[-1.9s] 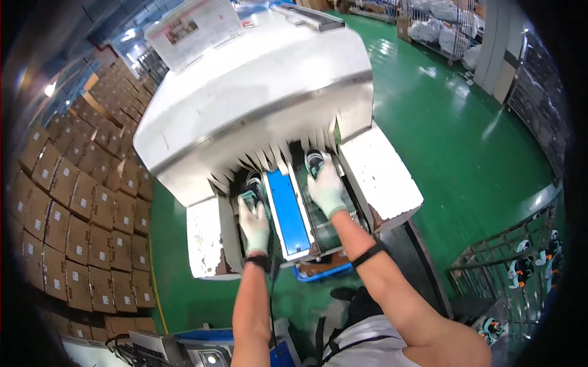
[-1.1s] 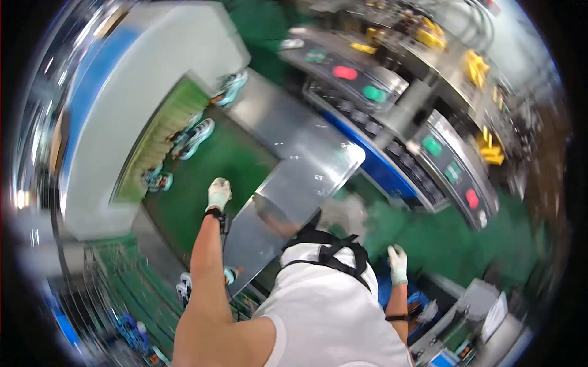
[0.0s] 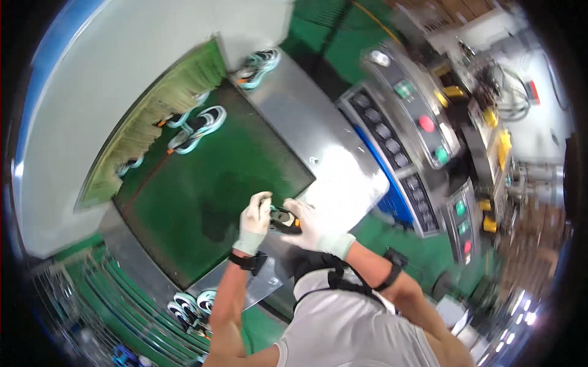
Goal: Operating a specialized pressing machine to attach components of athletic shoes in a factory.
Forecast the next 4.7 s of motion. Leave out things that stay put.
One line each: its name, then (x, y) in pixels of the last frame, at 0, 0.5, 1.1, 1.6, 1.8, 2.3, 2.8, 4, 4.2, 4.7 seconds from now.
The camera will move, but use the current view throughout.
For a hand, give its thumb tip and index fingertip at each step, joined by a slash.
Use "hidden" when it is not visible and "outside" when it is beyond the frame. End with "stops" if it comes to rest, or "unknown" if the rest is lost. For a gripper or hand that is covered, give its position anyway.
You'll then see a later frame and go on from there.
black and mint sneaker: (283, 218) (468, 254) (483, 275) (486, 265) (496, 230) (471, 168) (507, 178) stops
black and mint sneaker: hidden (522, 201) (490, 187) (478, 172) (488, 183) (383, 203) (354, 180) (351, 187) stops
black and mint sneaker: (197, 129) (197, 129) (197, 129) (197, 129) (197, 129) (197, 129) (197, 129) (258, 181) (314, 188) (389, 195)
left hand: (262, 199)/(261, 194) (454, 216)/(459, 207) (486, 186)/(486, 173) (480, 162)/(474, 157) (484, 172)/(480, 170) (366, 206)/(357, 193) (351, 197)/(335, 183) (269, 180)/(259, 171) (305, 177)/(297, 172) (372, 153)/(361, 168)
right hand: (290, 231)/(294, 202) (433, 259)/(441, 231) (462, 277)/(457, 267) (461, 272)/(459, 264) (488, 234)/(487, 226) (473, 160)/(473, 165) (429, 195)/(447, 180) (387, 228)/(395, 216) (363, 222)/(370, 195) (389, 226)/(387, 185)

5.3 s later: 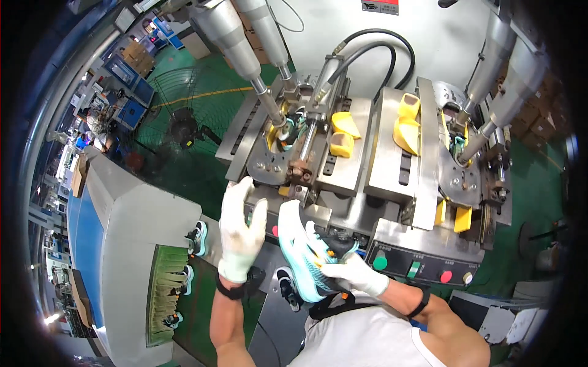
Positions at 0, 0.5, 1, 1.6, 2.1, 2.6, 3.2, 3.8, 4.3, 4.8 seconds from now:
black and mint sneaker: (288, 288) (288, 288) (288, 288) (288, 288) (288, 288) (288, 288) (314, 295) outside hidden hidden
black and mint sneaker: (311, 252) (386, 236) (343, 198) (304, 129) (290, 136) (287, 116) stops
black and mint sneaker: (289, 130) (295, 123) (267, 139) (252, 298) (268, 312) (274, 305) (291, 290) (472, 366) hidden hidden
left hand: (267, 204)/(254, 183) (295, 135)/(283, 123) (267, 145)/(254, 134) (262, 310)/(248, 307) (284, 310)/(270, 311) (288, 309)/(277, 304) (296, 304)/(291, 290) (456, 363)/(473, 346) (489, 353)/(506, 340) (244, 300)/(244, 298)
right hand: (323, 269)/(314, 242) (386, 264)/(384, 240) (347, 213)/(353, 187) (293, 130)/(300, 128) (274, 127)/(283, 121) (318, 257)/(310, 234) (310, 304)/(315, 300) outside unknown

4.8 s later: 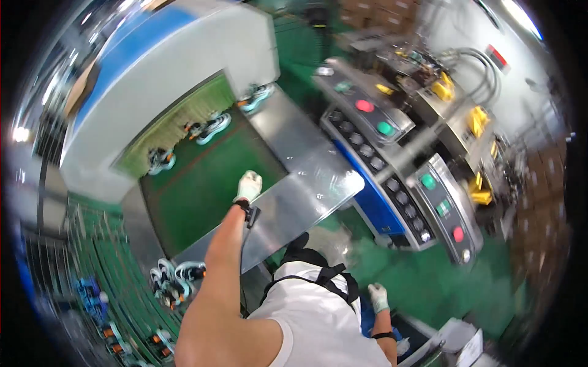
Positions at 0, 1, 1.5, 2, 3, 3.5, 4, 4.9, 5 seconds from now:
black and mint sneaker: (489, 159) (489, 159) (489, 159) (489, 159) (435, 172) (307, 186) stops
black and mint sneaker: (161, 161) (183, 175) (355, 176) (479, 246) (484, 169) (489, 172) hidden hidden hidden
left hand: (258, 176)/(257, 175) (183, 185)/(181, 180) (348, 182)/(355, 173) (469, 171)/(471, 161) (403, 164)/(406, 156) (306, 203)/(296, 198) (322, 203)/(307, 197) (221, 158)/(215, 149) (211, 136)/(205, 126)
right hand: (368, 285)/(374, 282) (305, 220)/(312, 211) (337, 203)/(350, 199) (457, 263)/(450, 252) (476, 170)/(476, 174) (479, 166)/(479, 171) (409, 192)/(418, 178) (383, 257)/(385, 254) (397, 306)/(399, 308)

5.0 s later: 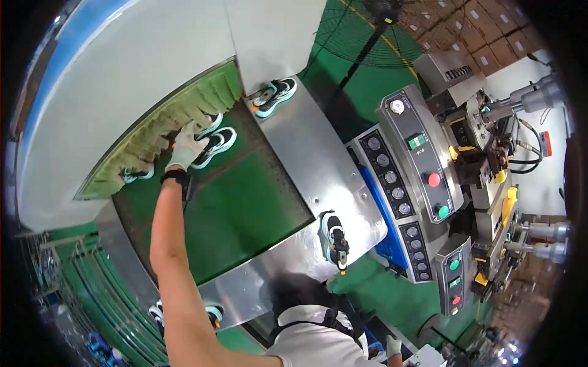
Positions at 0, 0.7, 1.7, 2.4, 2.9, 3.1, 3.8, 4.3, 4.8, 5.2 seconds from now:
black and mint sneaker: hidden hidden (468, 119) (465, 114) (376, 176) (316, 220) (299, 233) (244, 274) (235, 287) (239, 287)
black and mint sneaker: (211, 147) (328, 232) (478, 244) (484, 231) (447, 116) (442, 118) (471, 128) (471, 128) hidden hidden
left hand: (208, 141)/(199, 125) (318, 233)/(313, 218) (453, 121)/(454, 104) (462, 109)/(457, 91) (343, 191)/(326, 166) (303, 229)/(278, 221) (311, 244)/(291, 236) (263, 269)/(243, 273) (260, 288)/(240, 281) (236, 306)/(228, 299)
right hand: (387, 335)/(387, 334) (373, 266)/(373, 258) (470, 264)/(466, 243) (484, 248)/(476, 232) (453, 111)/(453, 113) (444, 112)/(449, 121) (406, 203)/(424, 179) (384, 207)/(393, 186) (316, 239)/(313, 217) (311, 244)/(313, 222)

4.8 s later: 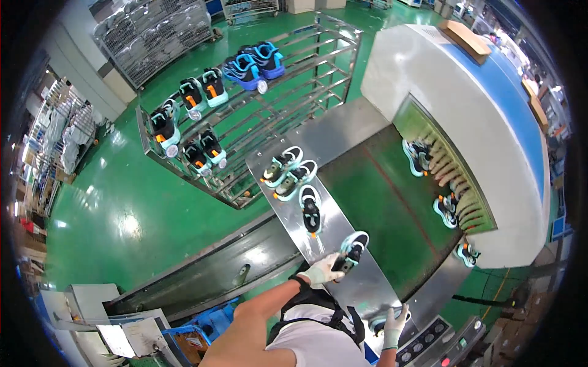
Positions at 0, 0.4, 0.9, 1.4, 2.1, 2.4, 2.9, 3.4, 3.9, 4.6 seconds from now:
black and mint sneaker: hidden hidden hidden hidden hidden hidden hidden outside outside (400, 301)
black and mint sneaker: (414, 158) (414, 158) (414, 158) (414, 158) (410, 178) (419, 270) outside outside outside outside
left hand: (343, 274)/(339, 253) (326, 254)/(324, 243) (348, 262)/(353, 246) (372, 221)/(374, 206) (408, 173)/(408, 170) (414, 275)/(415, 272) outside outside outside (387, 299)/(396, 289)
right hand: (391, 311)/(406, 304) (385, 308)/(398, 305) (383, 335)/(395, 334) outside (329, 359)/(331, 364) (385, 321)/(398, 325) outside outside outside outside

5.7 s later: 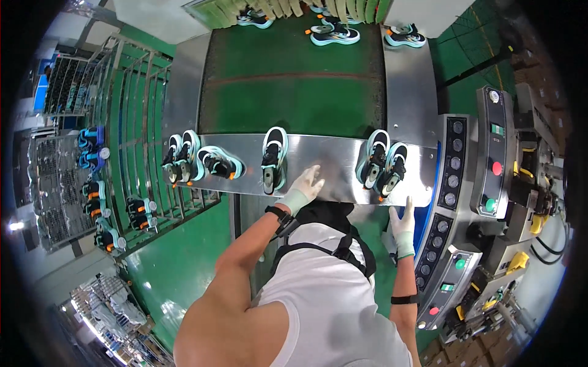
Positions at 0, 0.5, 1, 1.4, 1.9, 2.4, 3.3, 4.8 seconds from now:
black and mint sneaker: hidden hidden hidden hidden hidden (534, 165) (534, 165) (523, 156)
black and mint sneaker: (221, 163) (221, 163) (232, 157) (262, 161) (268, 179) (214, 156) (229, 160) hidden
black and mint sneaker: (334, 36) (334, 36) (334, 36) (334, 36) (334, 36) (334, 36) (339, 59) (485, 268)
left hand: (322, 182)/(318, 167) (226, 178)/(210, 168) (219, 151)/(218, 148) (239, 132)/(252, 141) (248, 145)/(256, 153) (205, 167)/(209, 159) (338, 66)/(336, 52) (523, 159)/(526, 143)
right hand: (391, 210)/(410, 197) (394, 229)/(409, 221) (390, 217)/(402, 209) (270, 191)/(286, 148) (278, 208)/(290, 166) (341, 197)/(358, 172) (341, 292)/(344, 296) (483, 285)/(482, 268)

